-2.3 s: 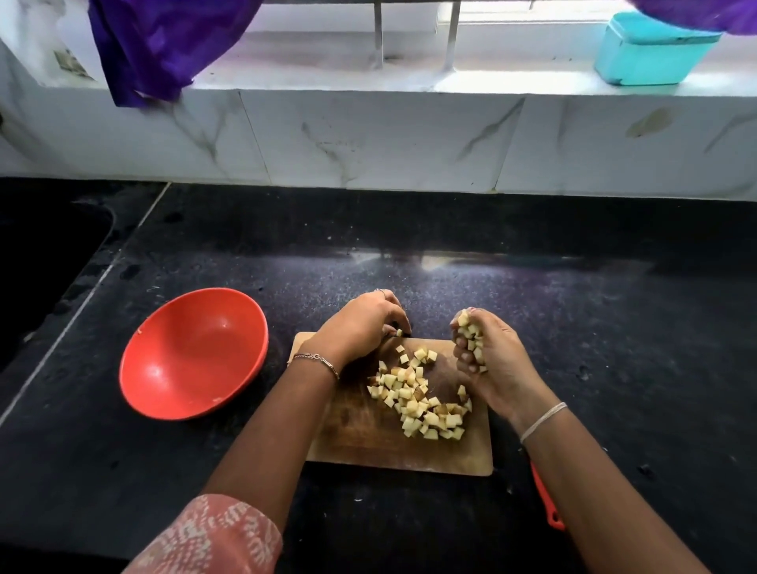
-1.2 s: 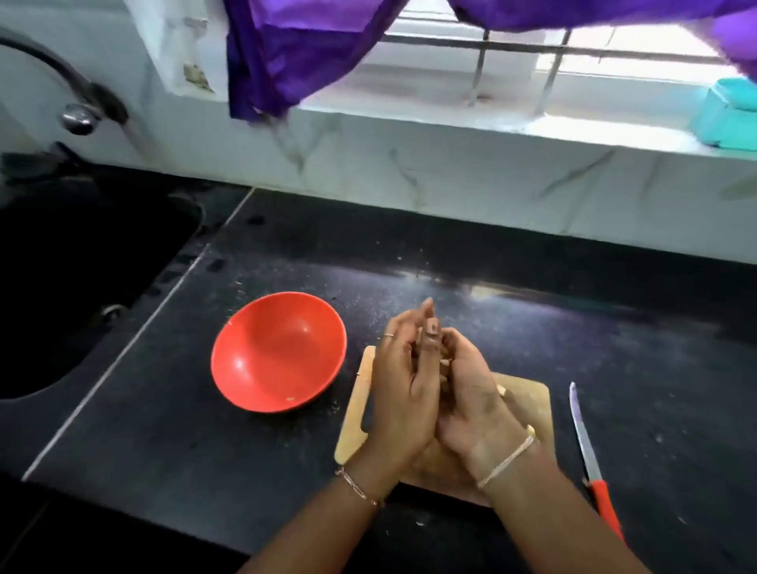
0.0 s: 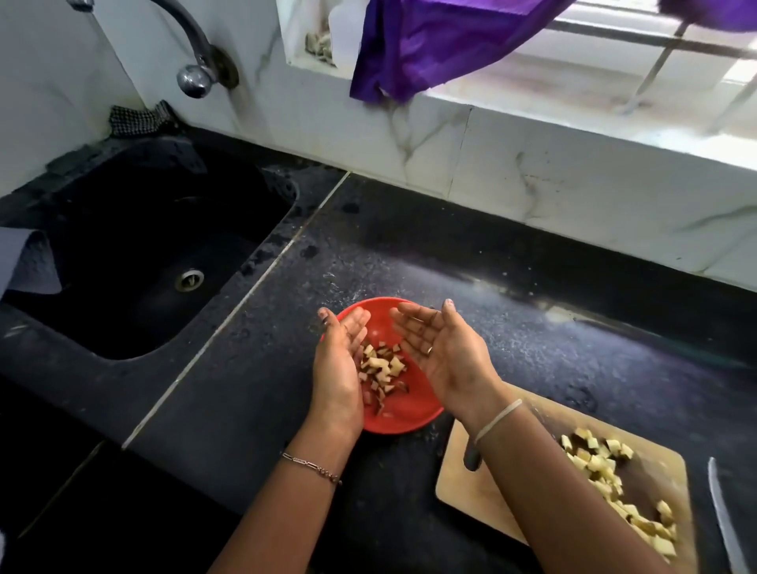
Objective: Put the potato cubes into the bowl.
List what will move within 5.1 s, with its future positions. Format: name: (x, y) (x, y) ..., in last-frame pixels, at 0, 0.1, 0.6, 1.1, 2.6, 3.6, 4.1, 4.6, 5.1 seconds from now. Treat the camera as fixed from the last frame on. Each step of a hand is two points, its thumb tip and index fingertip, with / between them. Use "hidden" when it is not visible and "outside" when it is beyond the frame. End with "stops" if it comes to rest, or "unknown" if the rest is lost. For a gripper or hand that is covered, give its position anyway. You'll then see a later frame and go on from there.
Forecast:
handful of potato cubes: hidden hidden hidden hidden (595, 480) (523, 406) (398, 353) (396, 368) hidden
left hand: (326, 306)/(368, 304) (342, 302)/(382, 299) (547, 382)/(570, 377) (580, 436)/(594, 422) (556, 436)/(567, 422) (500, 358)/(524, 342) (361, 298)/(409, 311) (377, 309)/(393, 309) (420, 354)/(424, 344)
right hand: (443, 301)/(399, 310) (453, 304)/(408, 310) (604, 397)/(582, 391) (619, 538)/(644, 477) (626, 444)/(647, 491) (516, 364)/(504, 344) (421, 310)/(387, 323) (454, 304)/(390, 319) (469, 291)/(392, 297)

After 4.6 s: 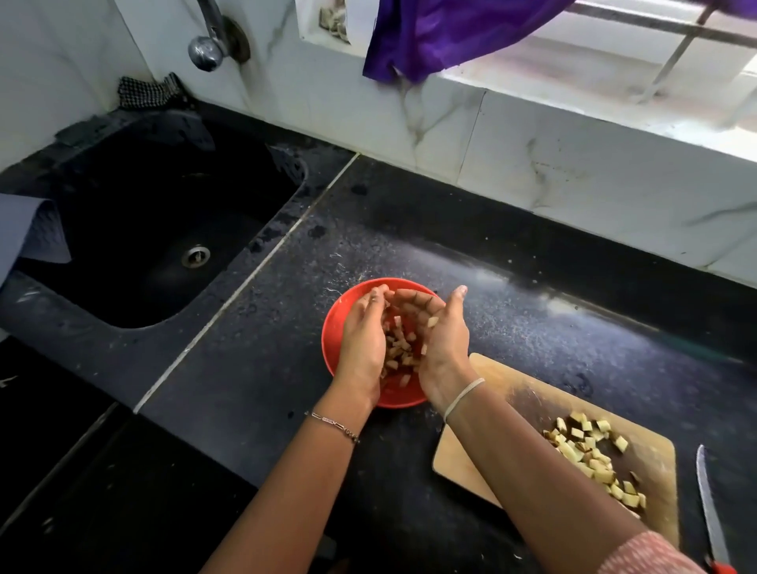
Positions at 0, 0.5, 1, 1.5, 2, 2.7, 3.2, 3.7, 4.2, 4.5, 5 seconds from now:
handful of potato cubes: hidden hidden hidden hidden (598, 466) (572, 452) (562, 439) (641, 440) (522, 359) (426, 325) (392, 345)
left hand: (383, 288)/(399, 289) (424, 334)/(428, 324) (392, 311)/(406, 303) (541, 377)/(551, 356) (551, 428)/(575, 414) (547, 417)/(569, 392) (555, 417)/(575, 401) (594, 389)/(604, 384) (476, 296)/(491, 284) (338, 283)/(361, 277) (309, 293)/(348, 289)
right hand: (459, 287)/(395, 299) (474, 274)/(398, 278) (487, 273)/(410, 274) (658, 369)/(594, 350) (595, 510)/(653, 459) (559, 458)/(567, 430) (576, 433)/(579, 444) (659, 403)/(650, 423) (517, 325)/(513, 325) (419, 303)/(419, 311) (432, 271)/(376, 307)

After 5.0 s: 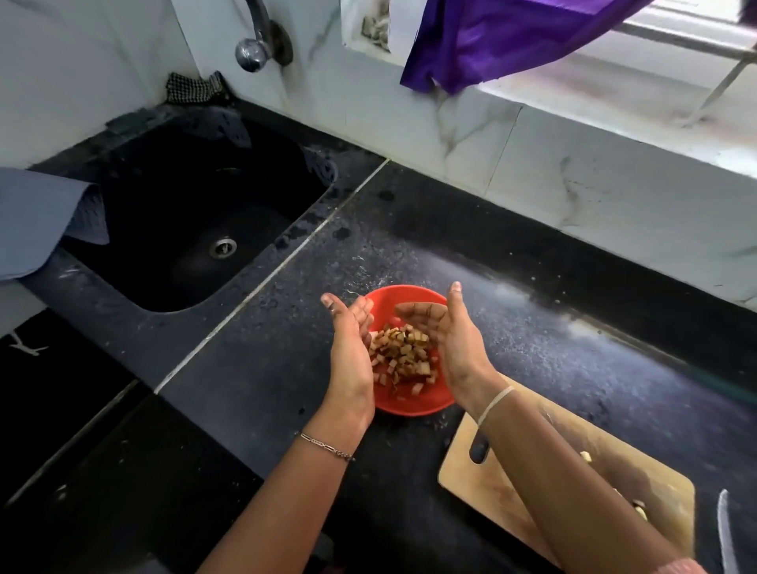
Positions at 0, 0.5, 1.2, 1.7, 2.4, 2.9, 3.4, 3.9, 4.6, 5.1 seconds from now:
handful of potato cubes: hidden hidden (602, 499) (590, 488) (617, 507) (594, 493) (626, 483) (661, 472) (517, 365) (412, 347)
left hand: (331, 294)/(369, 293) (356, 289)/(392, 287) (563, 459)/(571, 425) (573, 484)/(592, 446) (539, 448)/(557, 429) (545, 460)/(536, 402) (546, 459)/(534, 403) (541, 450)/(535, 403) (455, 330)/(459, 307) (351, 319)/(349, 289)
right hand: (454, 283)/(395, 313) (512, 280)/(426, 280) (655, 507)/(657, 467) (569, 500)/(605, 447) (604, 491)/(617, 472) (564, 496)/(565, 449) (569, 463)/(576, 468) (665, 428)/(656, 453) (501, 325)/(501, 338) (423, 304)/(396, 313)

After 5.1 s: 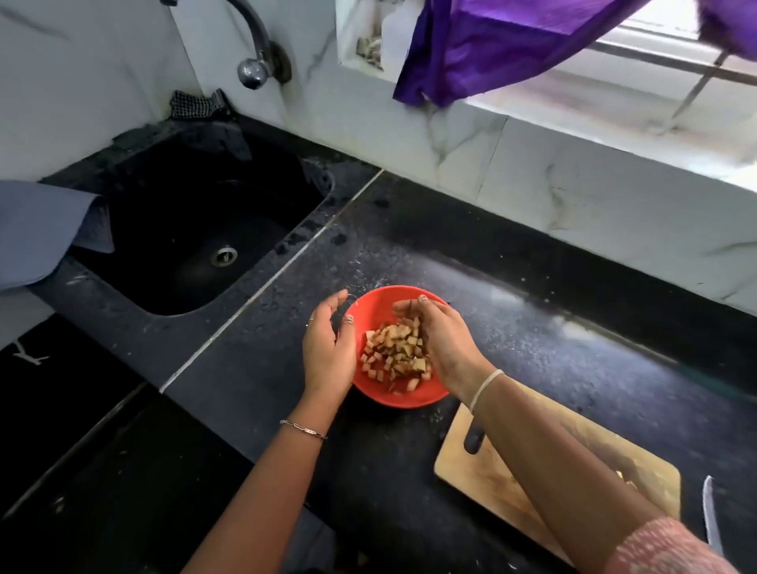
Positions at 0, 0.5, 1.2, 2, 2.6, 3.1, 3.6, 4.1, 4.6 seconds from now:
handful of potato cubes: (623, 479) (623, 479) (623, 479) (595, 477) (622, 473) (650, 469) (589, 460) (564, 440) (563, 441)
left hand: (348, 317)/(346, 289) (347, 319)/(350, 294) (487, 355)/(506, 342) (562, 442)/(568, 441) (561, 419)/(556, 407) (566, 400)/(598, 421) (565, 411)/(596, 425) (545, 395)/(577, 407) (547, 395)/(577, 408)
right hand: (416, 302)/(391, 311) (381, 372)/(370, 331) (550, 389)/(537, 362) (579, 481)/(586, 449) (595, 489)/(578, 484) (595, 454)/(593, 438) (605, 446)/(601, 435) (558, 510)/(584, 460) (586, 508)/(594, 463)

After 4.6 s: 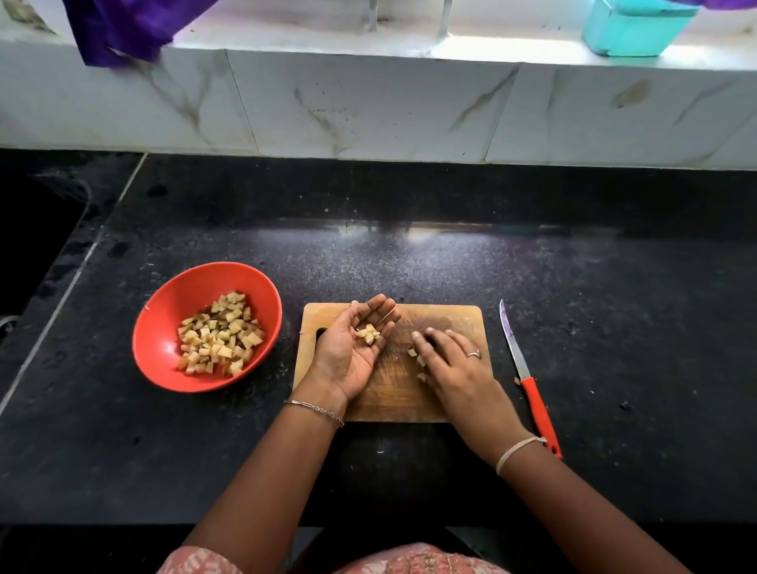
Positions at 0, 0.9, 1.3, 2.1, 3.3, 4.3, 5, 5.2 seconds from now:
handful of potato cubes: (368, 334) (374, 337) (379, 334) (364, 332) (383, 339) (203, 304) (216, 335) hidden
left hand: (362, 302)/(387, 300) (366, 309)/(391, 304) (385, 311)/(390, 313) (362, 307)/(381, 299) (381, 320)/(400, 310) (158, 281)/(191, 267) (128, 286)/(149, 276) (138, 294)/(146, 283)
right hand: (426, 373)/(420, 335) (410, 347)/(409, 343) (384, 332)/(371, 328) (422, 378)/(403, 354) (406, 328)/(404, 315) (209, 298)/(179, 300) (239, 311)/(219, 294) (227, 344)/(192, 320)

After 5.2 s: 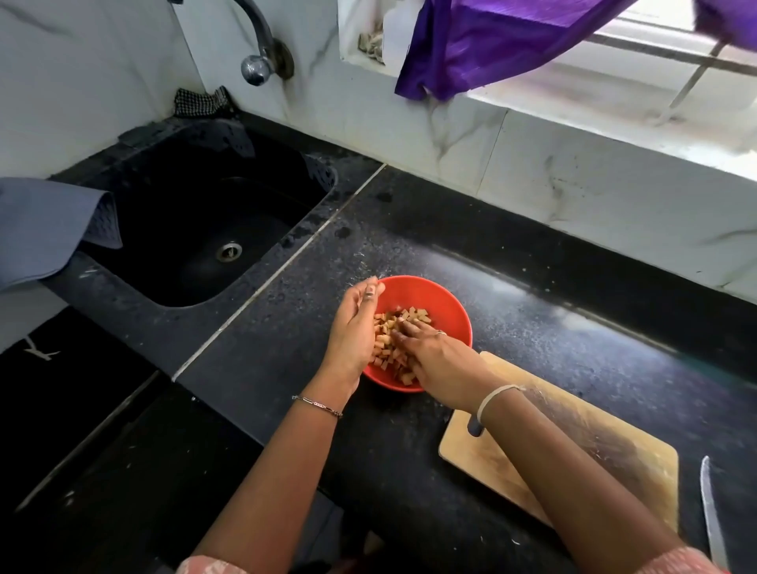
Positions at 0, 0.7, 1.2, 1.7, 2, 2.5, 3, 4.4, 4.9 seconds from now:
wooden cutting board: (563, 457) (563, 457) (561, 463) (579, 431) (583, 397) stops
red-handled knife: (717, 548) (717, 548) (717, 548) (717, 548) (717, 548) (717, 548) outside (589, 384) (595, 390)
left hand: (378, 285)/(379, 277) (423, 361)/(425, 332) (510, 485)/(488, 382) (523, 460)/(504, 358) (531, 422)/(515, 335) (566, 445)/(571, 391) (585, 465)/(592, 430) (541, 412)/(548, 375) (406, 328)/(379, 281)
right hand: (412, 355)/(390, 319) (494, 368)/(482, 360) (586, 543)/(642, 470) (602, 512)/(661, 444) (606, 467)/(655, 407) (676, 542)/(729, 558) outside (601, 401)/(607, 377) (462, 321)/(469, 303)

